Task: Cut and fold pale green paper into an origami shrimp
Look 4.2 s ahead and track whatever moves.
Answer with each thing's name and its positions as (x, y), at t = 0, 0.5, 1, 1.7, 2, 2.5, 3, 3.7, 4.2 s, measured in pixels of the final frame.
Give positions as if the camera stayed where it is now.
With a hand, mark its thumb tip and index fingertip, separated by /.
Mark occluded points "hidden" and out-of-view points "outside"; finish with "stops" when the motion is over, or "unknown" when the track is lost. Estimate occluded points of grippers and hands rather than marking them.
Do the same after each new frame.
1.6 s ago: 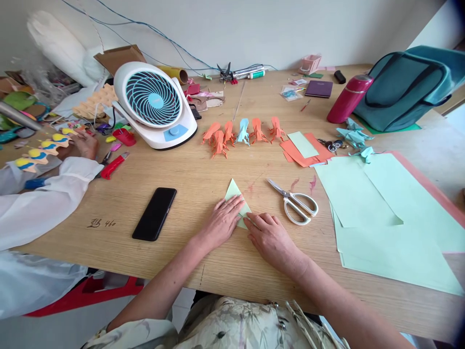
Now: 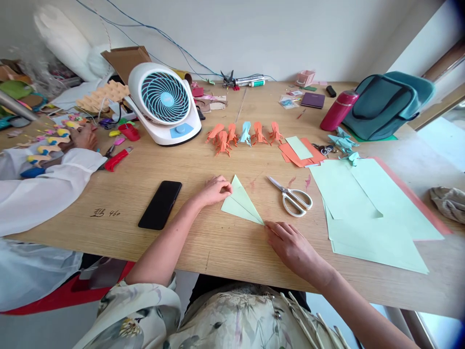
folded pale green paper: (240, 203) (241, 203) (237, 200) (257, 189) (266, 195) (269, 191) (274, 188) (275, 188) (267, 190)
left hand: (228, 193)/(230, 195) (227, 193)/(230, 194) (230, 194)/(230, 183) (247, 183)/(244, 177) (255, 193)/(248, 180) (259, 199)/(255, 185) (260, 196)/(258, 185) (257, 198)/(257, 189) (256, 194)/(257, 187)
right hand: (273, 238)/(264, 236) (267, 224)/(265, 220) (255, 217)/(257, 214) (264, 196)/(264, 198) (261, 198)/(263, 196) (270, 192)/(266, 193) (276, 190)/(271, 192) (274, 191)/(273, 197) (268, 195)/(267, 197)

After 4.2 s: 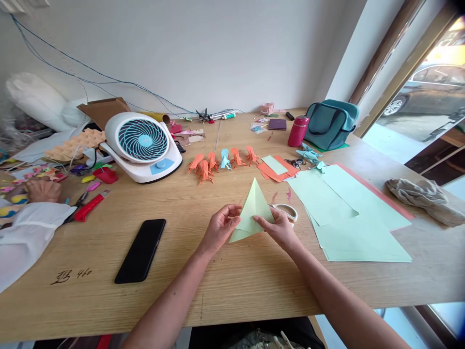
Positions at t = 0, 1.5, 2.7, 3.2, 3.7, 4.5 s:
folded pale green paper: (253, 210) (244, 210) (247, 213) (252, 218) (248, 217) (245, 230)
left hand: (242, 217)/(243, 210) (241, 214)/(240, 215) (244, 223)/(242, 226) (250, 230)/(246, 229) (240, 218)/(243, 204) (245, 218)/(250, 226)
right hand: (254, 216)/(254, 217) (255, 213)/(253, 211) (264, 206)/(256, 210) (253, 216)/(253, 219) (263, 212)/(257, 211) (258, 228)/(244, 215)

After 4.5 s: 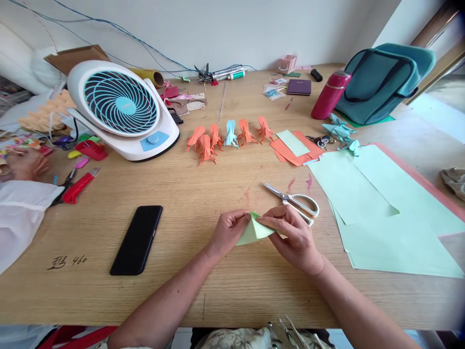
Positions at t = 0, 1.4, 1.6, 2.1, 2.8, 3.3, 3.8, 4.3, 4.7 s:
folded pale green paper: (254, 230) (246, 234) (247, 232) (248, 227) (244, 222) (244, 211) (255, 215) (264, 205) (262, 205)
left hand: (255, 215)/(260, 223) (253, 214)/(249, 227) (251, 212)/(252, 221) (247, 208)/(256, 209) (245, 207)/(249, 205) (236, 201)/(239, 197) (246, 208)/(249, 201) (258, 219)/(253, 232) (261, 223)/(251, 231)
right hand: (271, 228)/(255, 216) (266, 231)/(246, 227) (264, 231)/(244, 229) (265, 228)/(242, 227) (260, 235)/(242, 231) (245, 229)/(242, 226) (246, 229)/(254, 235) (256, 219)/(265, 227) (262, 211)/(268, 218)

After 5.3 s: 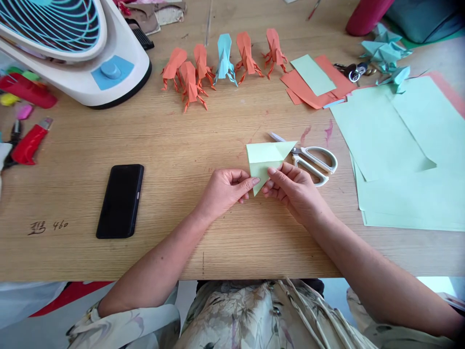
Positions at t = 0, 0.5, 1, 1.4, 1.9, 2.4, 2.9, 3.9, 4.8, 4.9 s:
folded pale green paper: (265, 160) (258, 154) (254, 151) (255, 150) (257, 152) (259, 151) (259, 152) (266, 160) (268, 167) (270, 170)
left hand: (264, 182)/(252, 193) (260, 173)/(249, 185) (258, 169)/(249, 182) (258, 170)/(249, 182) (261, 172)/(250, 186) (263, 178)/(251, 187) (260, 175)/(249, 185) (262, 177)/(252, 188) (260, 176)/(247, 188) (263, 179)/(250, 189)
right hand: (267, 169)/(270, 176) (260, 177)/(261, 186) (252, 191)/(253, 196) (252, 187)/(257, 200) (249, 188)/(260, 200) (250, 186)/(262, 198) (249, 190)/(262, 198) (247, 192)/(258, 198) (247, 191)/(257, 201) (248, 192)/(260, 202)

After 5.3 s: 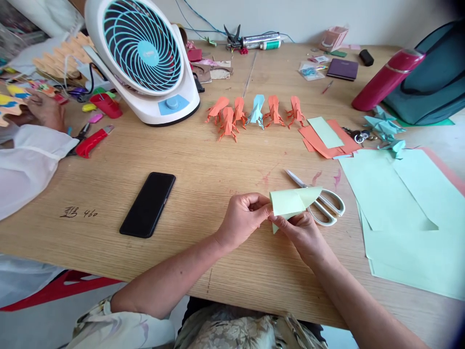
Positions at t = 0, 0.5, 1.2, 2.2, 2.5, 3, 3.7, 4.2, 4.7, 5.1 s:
folded pale green paper: (290, 203) (295, 206) (293, 208) (295, 212) (295, 213) (296, 214) (293, 207) (290, 205) stops
left hand: (286, 206)/(275, 213) (282, 210)/(276, 217) (275, 206)/(274, 215) (275, 202)/(276, 209) (274, 204)/(277, 210) (278, 204)/(283, 208) (270, 192)/(270, 201) (272, 195)/(267, 204) (273, 199)/(265, 204) (271, 196)/(260, 205)
right hand: (268, 220)/(274, 226) (278, 220)/(276, 217) (275, 218)/(277, 217) (277, 218)/(277, 214) (276, 218)/(274, 214) (275, 219)/(280, 223) (275, 215)/(279, 224) (272, 217)/(283, 227) (272, 216)/(284, 226) (272, 216)/(287, 227)

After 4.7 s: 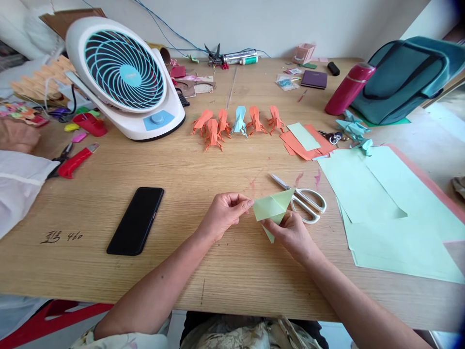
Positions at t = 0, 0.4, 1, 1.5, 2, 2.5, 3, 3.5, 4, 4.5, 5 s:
folded pale green paper: (272, 208) (271, 208) (272, 207) (272, 205) (272, 203) (269, 200) (269, 204) (268, 203) (267, 203) stops
left hand: (257, 203)/(252, 209) (256, 200)/(247, 210) (264, 207)/(251, 217) (262, 207)/(249, 217) (264, 209)/(251, 216) (264, 208)/(251, 216) (266, 214)/(255, 218) (265, 213)/(256, 218) (270, 214)/(259, 218) (267, 215)/(257, 219) (264, 215)/(249, 221)
right hand: (258, 220)/(271, 228) (258, 220)/(273, 229) (259, 216)/(270, 226) (263, 211)/(265, 219) (260, 214)/(261, 216) (267, 207)/(270, 217) (268, 212)/(282, 225) (274, 207)/(276, 218) (271, 211)/(275, 220) (266, 210)/(269, 217) (266, 210)/(272, 218)

